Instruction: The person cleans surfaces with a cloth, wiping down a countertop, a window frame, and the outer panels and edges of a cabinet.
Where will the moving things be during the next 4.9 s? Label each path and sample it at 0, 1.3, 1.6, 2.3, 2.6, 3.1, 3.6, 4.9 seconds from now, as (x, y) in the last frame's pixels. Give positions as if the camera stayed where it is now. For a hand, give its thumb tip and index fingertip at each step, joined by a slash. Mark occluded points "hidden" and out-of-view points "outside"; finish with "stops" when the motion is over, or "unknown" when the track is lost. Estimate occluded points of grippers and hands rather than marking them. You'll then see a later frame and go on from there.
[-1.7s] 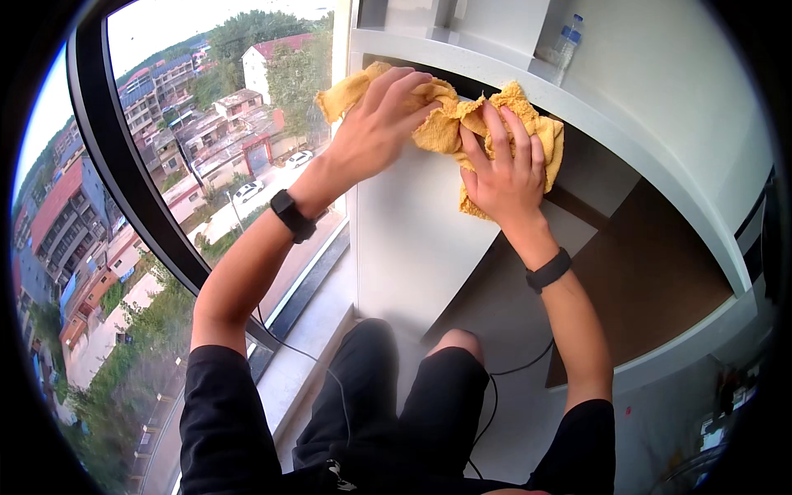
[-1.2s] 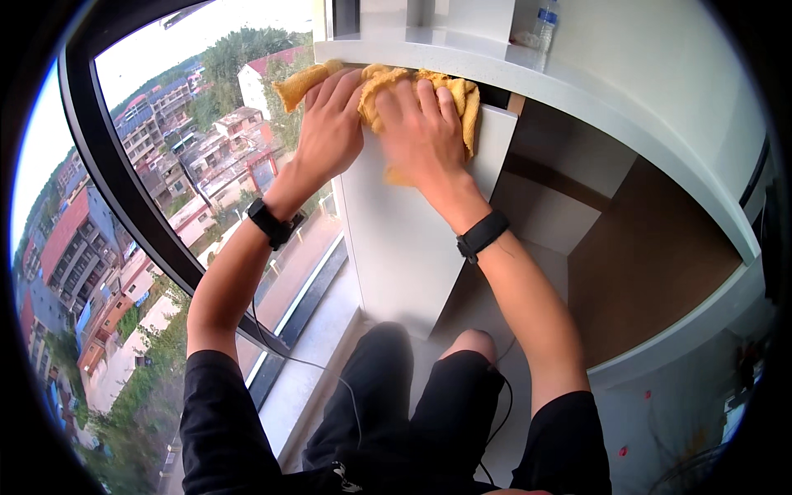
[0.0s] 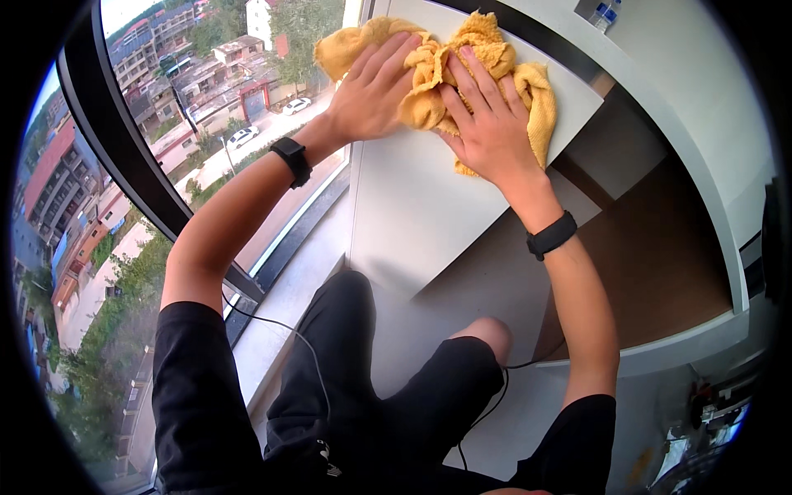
yellow cloth: (439, 77) (428, 241) (415, 270) (505, 86) (425, 161) (384, 259) (457, 157) (371, 173)
white cabinet door: (427, 179) (427, 179) (427, 179) (427, 179) (427, 179) (427, 179) (427, 179) (329, 257)
left hand: (404, 103)/(418, 67) (401, 239)/(430, 231) (379, 263)/(402, 267) (402, 79)/(396, 49) (380, 158)/(377, 142) (341, 262)/(344, 248) (399, 177)/(400, 162) (350, 175)/(347, 165)
right hand: (440, 126)/(446, 91) (453, 257)/(446, 245) (438, 293)/(426, 281) (534, 104)/(526, 83) (445, 181)/(441, 178) (404, 277)/(391, 269) (494, 166)/(489, 159) (391, 195)/(383, 179)

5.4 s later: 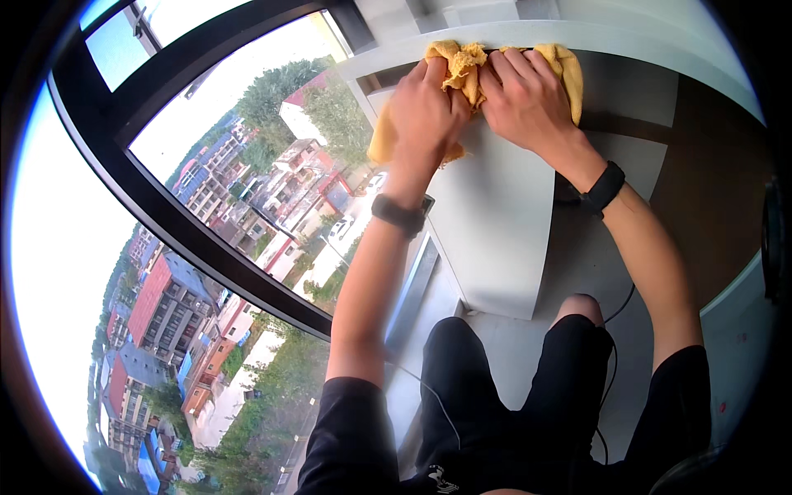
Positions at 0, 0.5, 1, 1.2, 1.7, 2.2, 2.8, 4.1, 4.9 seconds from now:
yellow cloth: (465, 69) (465, 80) (486, 78) (475, 82) (405, 119) (458, 97) (540, 144) (390, 227) (486, 216)
white cabinet door: (489, 204) (483, 230) (499, 225) (490, 221) (438, 237) (495, 250) (514, 310) (441, 331) (476, 367)
left hand: (449, 90)/(446, 79) (440, 74)/(440, 86) (468, 78)/(461, 97) (444, 89)/(442, 96) (417, 158)/(396, 118) (451, 155)/(454, 127) (518, 216)/(545, 187) (346, 283)/(366, 243) (395, 221)/(446, 201)
right hand: (490, 83)/(491, 78) (482, 87)/(484, 77) (507, 85)/(513, 73) (495, 76)/(480, 57) (402, 102)/(387, 82) (465, 113)/(462, 84) (497, 136)/(499, 112) (408, 129)/(405, 115) (458, 144)/(453, 116)

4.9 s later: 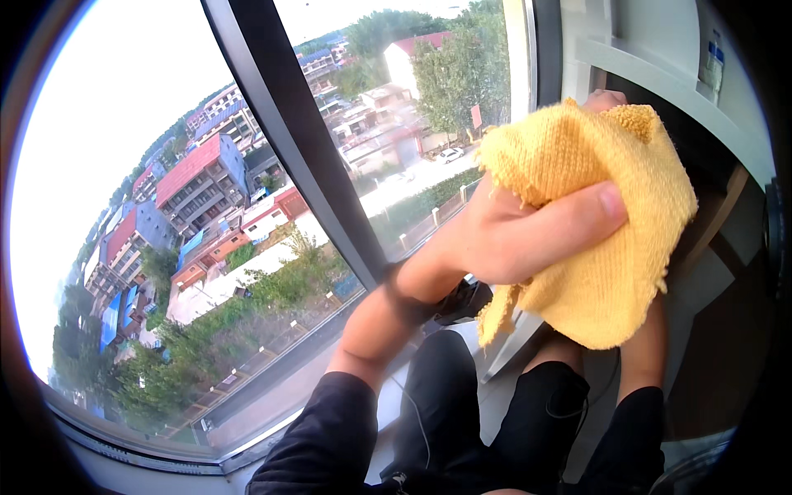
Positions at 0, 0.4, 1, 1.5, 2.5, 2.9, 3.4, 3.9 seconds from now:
yellow cloth: (594, 198) (576, 142) (592, 128) (579, 206) (610, 189) (562, 201) (458, 204) (395, 202)
white cabinet door: (520, 334) (533, 263) (532, 262) (495, 327) (528, 320) (495, 345) (481, 303) (476, 275)
left hand: (580, 149)/(602, 160) (582, 93)/(596, 116) (578, 160)/(586, 112) (600, 197)/(621, 179) (611, 149)/(628, 165) (535, 180)/(562, 161) (378, 224)/(384, 162) (343, 193)/(333, 143)
right hand: (577, 135)/(581, 111) (581, 139)/(588, 109) (556, 109)/(564, 90) (587, 167)/(598, 137) (593, 171)/(611, 136) (538, 195)/(557, 154) (449, 165)/(478, 120) (413, 191)/(441, 136)

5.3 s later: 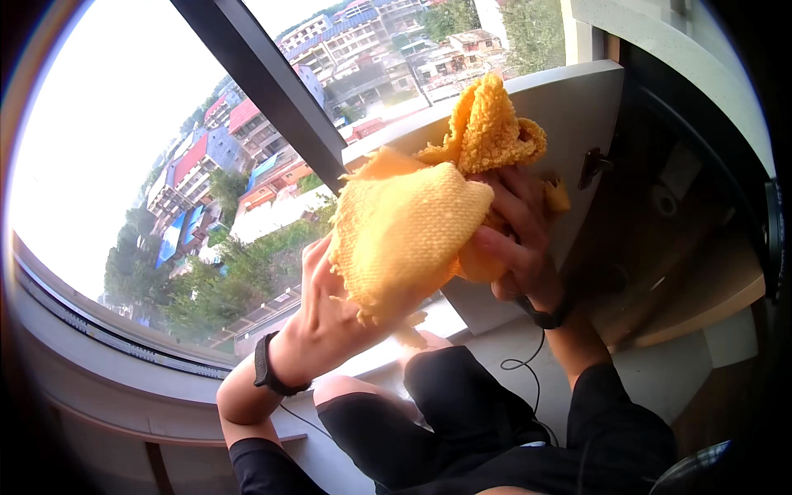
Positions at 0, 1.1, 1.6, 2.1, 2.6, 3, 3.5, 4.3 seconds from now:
yellow cloth: (427, 210) (574, 178) (546, 259) (411, 212) (492, 308) (560, 230) (553, 265) (486, 290)
white cabinet door: (507, 210) (468, 251) stops
left hand: (411, 281)/(414, 246) (496, 237)/(513, 222) (481, 290)/(504, 274) (410, 270)/(404, 229) (449, 313)/(466, 302) (508, 247)/(524, 228) (504, 281)/(525, 268) (448, 301)/(472, 289)
right hand: (491, 252)/(470, 232) (501, 205)/(553, 153) (481, 265)/(515, 227) (412, 242)/(438, 191) (461, 317)/(474, 289) (507, 254)/(531, 220) (507, 274)/(524, 255) (469, 296)/(483, 276)

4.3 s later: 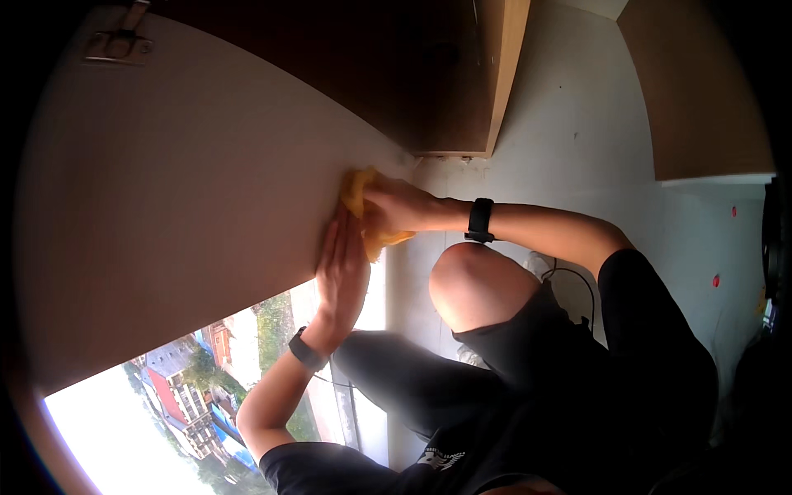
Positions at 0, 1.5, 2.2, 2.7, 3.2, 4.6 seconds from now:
yellow cloth: (365, 204) (380, 217) (473, 182) (445, 166) (443, 204) (429, 199)
left hand: (353, 245)/(352, 217) (368, 252)/(378, 232) (461, 196)/(450, 160) (442, 161)/(433, 152) (453, 171)/(440, 167) (435, 204)/(429, 195)
right hand: (363, 222)/(353, 198) (388, 218)/(379, 213) (459, 183)/(458, 169) (460, 177)/(438, 147) (447, 191)/(425, 162) (449, 221)/(412, 216)

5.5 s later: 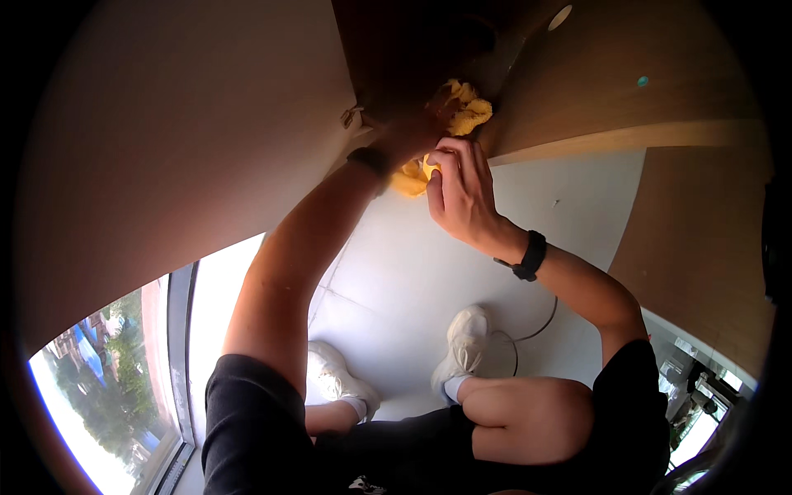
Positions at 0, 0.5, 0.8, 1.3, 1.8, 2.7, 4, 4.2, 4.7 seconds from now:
yellow cloth: (448, 130) (445, 129) (452, 66) (433, 121) (455, 116) (418, 136) (493, 105) (562, 66) hidden
left hand: (443, 134)/(455, 109) (453, 106)/(440, 90) (449, 55)/(445, 19) (425, 157)/(437, 126) (464, 122)/(478, 101) (412, 141)/(403, 128) (526, 94)/(525, 83) (581, 76)/(564, 60) unknown
right hand: (439, 175)/(433, 164) (434, 187)/(423, 175) (425, 148)/(411, 123) (441, 200)/(432, 175) (420, 271)/(428, 273) (400, 272)/(392, 268) (662, 197)/(709, 158) (705, 264)/(750, 273) unknown

